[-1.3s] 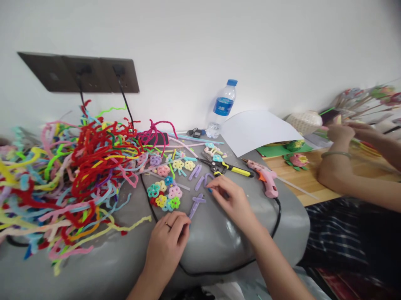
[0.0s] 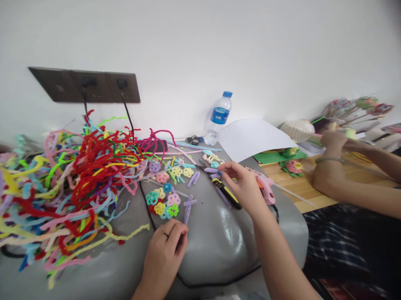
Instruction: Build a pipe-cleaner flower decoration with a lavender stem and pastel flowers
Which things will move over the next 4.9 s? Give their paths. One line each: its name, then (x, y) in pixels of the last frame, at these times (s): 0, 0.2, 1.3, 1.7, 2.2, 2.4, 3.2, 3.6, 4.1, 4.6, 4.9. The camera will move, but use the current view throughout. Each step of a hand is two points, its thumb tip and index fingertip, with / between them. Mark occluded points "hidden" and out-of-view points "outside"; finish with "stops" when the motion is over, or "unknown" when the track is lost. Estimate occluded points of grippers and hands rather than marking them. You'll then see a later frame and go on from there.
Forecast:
medium lavender pipe-cleaner piece: (211, 170) (215, 169) (209, 177) (201, 178) (200, 179) (199, 181) (199, 199) (189, 209) stops
right hand: (221, 173)/(217, 170) (223, 169)/(219, 167) (220, 172)/(216, 173) (208, 173)/(205, 174) (206, 173)/(203, 174) (205, 174)/(202, 178) (213, 198)/(209, 199) (200, 206)/(199, 211) (198, 206)/(196, 212) (199, 208)/(194, 213) (199, 209)/(194, 214)

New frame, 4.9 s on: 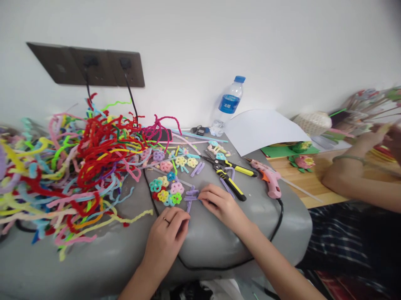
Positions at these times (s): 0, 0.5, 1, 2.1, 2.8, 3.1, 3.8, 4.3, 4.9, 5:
pink hot glue gun: (269, 177) (269, 177) (269, 177) (269, 177) (269, 177) (269, 177) (269, 177) (269, 175) (274, 181) (283, 184)
medium lavender pipe-cleaner piece: (191, 198) (191, 198) (192, 197) (191, 199) (194, 199) (195, 199) (199, 200) stops
left hand: (181, 219)/(189, 220) (179, 220)/(189, 221) (180, 220)/(189, 222) (180, 220)/(190, 223) (179, 220)/(189, 222) (179, 220)/(189, 222) (178, 221)/(188, 221) (173, 224)/(182, 224) (179, 226)/(187, 227) (180, 225)/(186, 226)
right hand: (202, 198)/(197, 202) (202, 198)/(196, 201) (202, 198)/(196, 202) (202, 198)/(197, 202) (204, 198)/(200, 200) (202, 201)/(199, 204) (267, 183)/(266, 186) (263, 188)/(272, 192) (275, 190)/(274, 198) (282, 193)/(280, 202)

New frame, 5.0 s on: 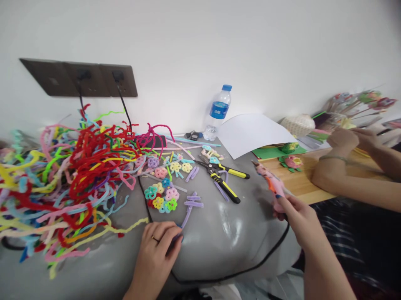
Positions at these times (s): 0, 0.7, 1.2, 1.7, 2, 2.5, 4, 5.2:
pink hot glue gun: (273, 185) (246, 216) (226, 227) (224, 228) (224, 227) (238, 219) (259, 177) (257, 177)
left hand: (176, 232)/(182, 232) (175, 230)/(182, 235) (175, 230)/(182, 236) (175, 230)/(182, 236) (175, 230)/(182, 236) (174, 230)/(182, 236) (175, 229)/(182, 234) (177, 230)/(188, 225)
right hand: (273, 194)/(273, 203) (245, 236)/(235, 243) (228, 240)/(232, 257) (223, 242)/(238, 263) (224, 242)/(240, 264) (241, 233)/(231, 245) (260, 182)/(267, 190) (205, 208)/(202, 206)

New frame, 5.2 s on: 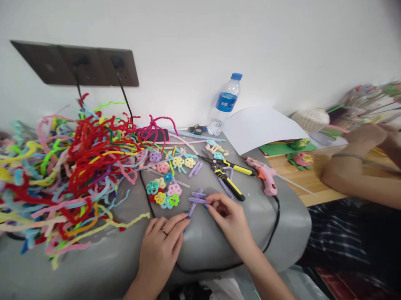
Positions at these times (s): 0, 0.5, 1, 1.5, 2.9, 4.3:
longer lavender pipe-cleaner piece: (194, 169) (194, 169) (194, 169) (194, 169) (194, 169) (205, 173)
left hand: (178, 226)/(190, 221) (176, 227)/(193, 221) (176, 227)/(193, 222) (176, 227)/(193, 222) (177, 227)/(190, 224) (178, 226)/(183, 233)
right hand: (208, 205)/(205, 203) (208, 203)/(206, 207) (206, 201)/(204, 208) (206, 201)/(204, 208) (221, 190)/(220, 193) (218, 173)/(215, 174)

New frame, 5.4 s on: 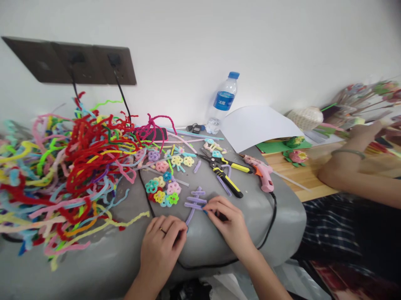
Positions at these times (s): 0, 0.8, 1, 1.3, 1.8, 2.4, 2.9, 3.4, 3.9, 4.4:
longer lavender pipe-cleaner piece: (194, 206) (195, 207) (195, 207) (196, 207) (195, 207) (200, 211) (200, 212) (200, 212) (199, 212) (196, 212)
left hand: (179, 224)/(185, 232) (179, 224)/(185, 232) (179, 224)/(185, 232) (179, 223)/(185, 228) (180, 223)/(187, 225) (187, 232)/(192, 233) (187, 232)/(193, 230) (185, 230)/(191, 225) (183, 227)/(190, 217) (181, 227)/(188, 218)
right hand: (207, 208)/(202, 212) (209, 207)/(203, 213) (209, 208)/(203, 213) (209, 207)/(203, 214) (209, 210)/(203, 215) (211, 205)/(211, 205) (212, 196)/(207, 194) (205, 197)/(204, 201) stops

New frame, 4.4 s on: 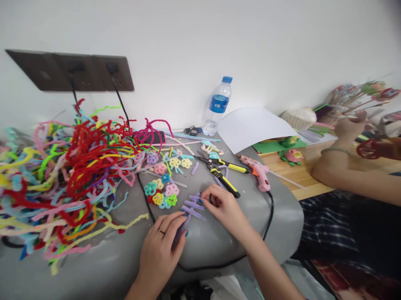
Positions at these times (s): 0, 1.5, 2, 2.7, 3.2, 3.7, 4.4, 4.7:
long lavender pipe-cleaner stem: (189, 215) (196, 211) (198, 207) (199, 206) (198, 206) (197, 204) (197, 204) (194, 202)
short lavender pipe-cleaner piece: (195, 198) (202, 189) stops
longer lavender pipe-cleaner piece: (193, 212) (206, 202) stops
small lavender pipe-cleaner piece: (195, 168) (196, 168) (218, 201) (218, 207) (203, 205) (205, 204) (205, 204) (202, 201)
left hand: (180, 228)/(186, 219) (189, 234)/(196, 238) (190, 225)/(196, 223) (191, 222)/(195, 219) (191, 225)/(200, 223) (186, 222)/(195, 220) stops
right hand: (203, 199)/(203, 203) (203, 168)/(199, 171) (225, 203)/(223, 201) (228, 208)/(225, 213) (210, 206)/(209, 212) (214, 207)/(211, 205) (212, 206)/(211, 209) (210, 203)/(209, 206)

